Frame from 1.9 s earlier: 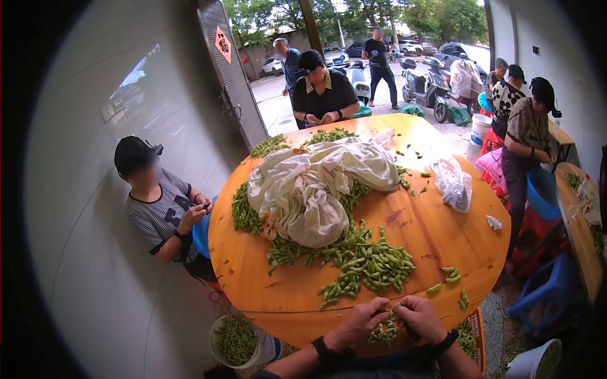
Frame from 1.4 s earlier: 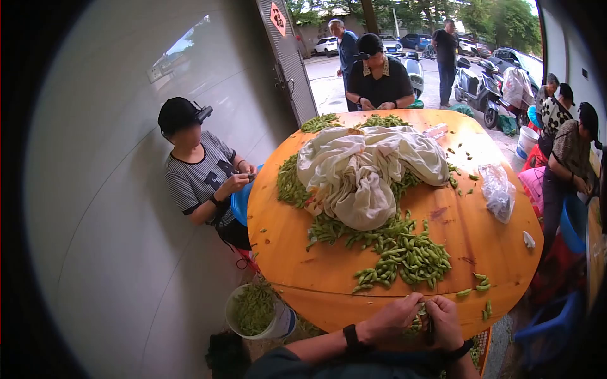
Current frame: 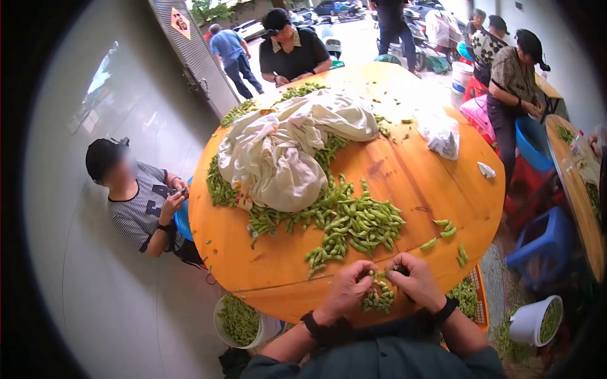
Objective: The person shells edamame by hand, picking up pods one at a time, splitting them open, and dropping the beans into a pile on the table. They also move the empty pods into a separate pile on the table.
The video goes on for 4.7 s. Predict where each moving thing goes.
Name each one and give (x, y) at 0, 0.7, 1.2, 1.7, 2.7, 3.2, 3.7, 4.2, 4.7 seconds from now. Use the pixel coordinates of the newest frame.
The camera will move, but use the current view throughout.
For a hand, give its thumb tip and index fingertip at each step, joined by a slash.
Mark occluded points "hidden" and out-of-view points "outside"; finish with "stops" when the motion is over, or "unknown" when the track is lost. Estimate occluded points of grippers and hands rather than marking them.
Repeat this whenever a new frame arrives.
small dark shelling blade: (400, 270) (398, 271) (396, 271) (396, 272) hidden hidden hidden (397, 272) (392, 279)
green edamame pod: (376, 274) (434, 249) (439, 246) stops
green edamame pod: hidden hidden hidden (360, 254) (388, 275) (382, 280) stops
left hand: (369, 278)/(375, 269) (368, 266)/(367, 261) (358, 257)/(359, 245) (359, 259)/(358, 253) (382, 280)/(382, 278) (376, 279)/(378, 280) (382, 281)/(379, 279) (377, 274)/(379, 280) (379, 280)/(377, 279)
right hand: (389, 272)/(389, 271) (437, 251)/(438, 241) (401, 278)/(397, 272) (400, 277)/(397, 271) (395, 276)/(394, 270) (392, 280)/(392, 276) (389, 277)/(388, 275) (390, 278)/(387, 278) (388, 280)/(391, 281)

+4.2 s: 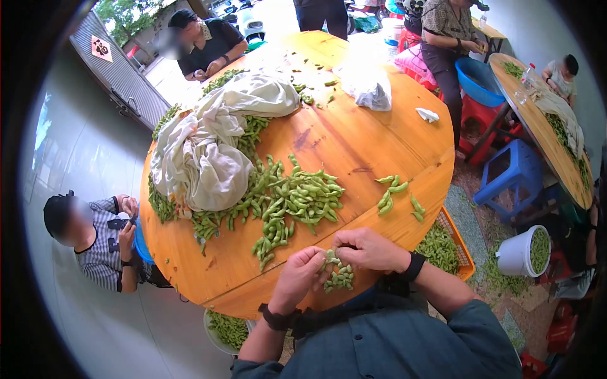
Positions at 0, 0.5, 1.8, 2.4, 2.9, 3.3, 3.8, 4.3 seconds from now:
small dark shelling blade: (345, 246) (341, 255) (350, 249) (373, 221) (359, 234) (347, 244) hidden hidden
green edamame pod: (330, 256) (331, 257) (335, 251) (362, 225) (378, 203) stops
green edamame pod: hidden hidden hidden hidden hidden (317, 239) (330, 244) (334, 251)
left hand: (324, 254)/(328, 259) (329, 259)/(327, 257) (327, 256)/(329, 252) (321, 257)/(324, 252) (313, 228)/(302, 227) (313, 242)/(314, 240) (330, 250)/(327, 246) (327, 246)/(328, 241)
right hand: (339, 255)/(337, 255) (337, 257)/(342, 257) (339, 255)/(339, 251) (369, 224)/(370, 221) (380, 225)/(375, 217) (346, 247)/(340, 239) (338, 247)/(337, 243) (340, 254)/(337, 249)

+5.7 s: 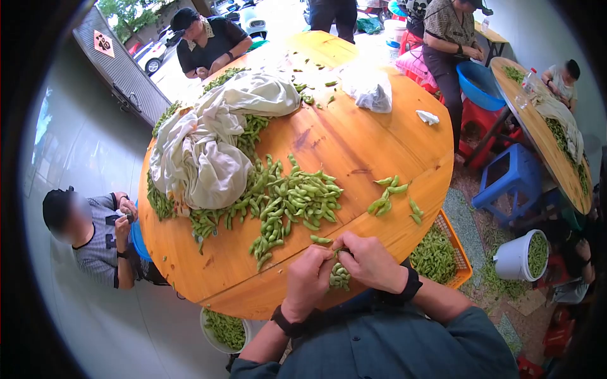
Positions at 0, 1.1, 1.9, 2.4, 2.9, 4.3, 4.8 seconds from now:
green edamame pod: (336, 254) (334, 253) (329, 256) (332, 251) (331, 255) (331, 254) (392, 196)
left hand: (334, 256)/(329, 254) (332, 258)/(329, 256) (323, 250)/(326, 255) (329, 254)/(328, 247) (328, 256)/(330, 253) (328, 255)/(329, 250) (310, 245)/(313, 235)
right hand: (343, 251)/(338, 243) (340, 251)/(337, 250) (335, 257)/(333, 253) (338, 248)/(339, 243) (336, 256)/(335, 259) (335, 261)/(339, 252) (389, 208)/(394, 190)

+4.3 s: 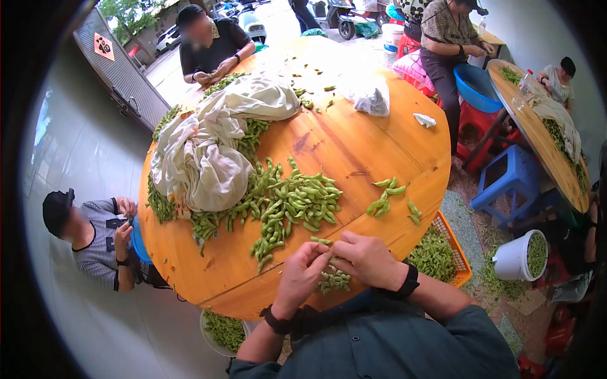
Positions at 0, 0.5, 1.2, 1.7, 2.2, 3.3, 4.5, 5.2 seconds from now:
small dark shelling blade: hidden hidden (352, 248) (350, 247) (348, 247) (372, 230) hidden (334, 251)
green edamame pod: (331, 254) (390, 197) hidden hidden hidden hidden hidden hidden
green edamame pod: (321, 241) (321, 241) (337, 250) (335, 251) (331, 256) (309, 239) (319, 254) (320, 256)
left hand: (328, 255)/(329, 251) (311, 246)/(313, 236) (333, 253)/(337, 251) (332, 256)/(332, 254) (326, 255)/(332, 259) (307, 237)/(316, 244) (315, 246)/(329, 250) (315, 252)/(325, 254)
right hand: (335, 261)/(339, 253) (388, 209)/(392, 191) (346, 250)/(342, 242) (344, 250)/(340, 244) (339, 254)/(334, 252) (365, 232)/(365, 227) (324, 256)/(325, 250) (330, 259)/(329, 251)

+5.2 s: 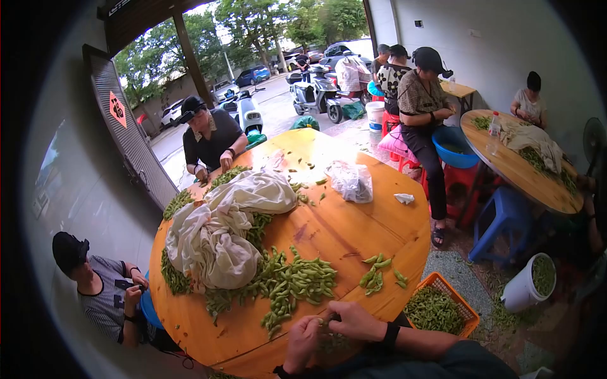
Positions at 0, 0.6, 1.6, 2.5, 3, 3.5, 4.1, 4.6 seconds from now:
small dark shelling blade: (333, 316) (339, 313) hidden (344, 312) (342, 313) (342, 313) (343, 310) (340, 316)
green edamame pod: hidden hidden (315, 315) (330, 319) stops
left hand: (317, 319)/(326, 320) (327, 327)/(327, 322) (314, 315)/(321, 316) (328, 325)/(328, 320) (330, 323)/(325, 322) (329, 321)/(325, 321) (322, 316)/(327, 318) (322, 316)/(327, 321)
right hand: (330, 322)/(329, 317) (333, 320)/(331, 314) (358, 299)/(356, 292) (334, 319)/(334, 317) stops

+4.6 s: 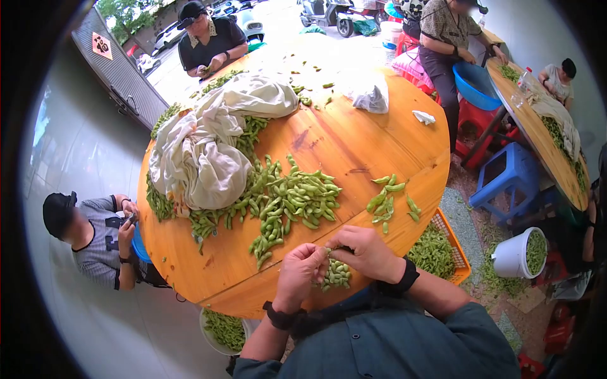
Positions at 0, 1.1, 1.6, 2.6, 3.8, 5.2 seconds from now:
small dark shelling blade: (343, 249) (351, 234) (346, 243) hidden (343, 247) (333, 250)
green edamame pod: hidden (312, 232) (324, 240) (330, 248) (321, 246) (320, 254)
left hand: (320, 247)/(326, 253) (306, 235)/(306, 225) (319, 243)/(320, 244) (328, 253)/(326, 251) (315, 240)/(323, 246) (318, 246)/(329, 253)
right hand: (332, 253)/(332, 246) (353, 237)/(348, 230) (343, 246)/(338, 235) (338, 246)/(335, 241) (338, 248)/(334, 244) (324, 253)/(327, 250)

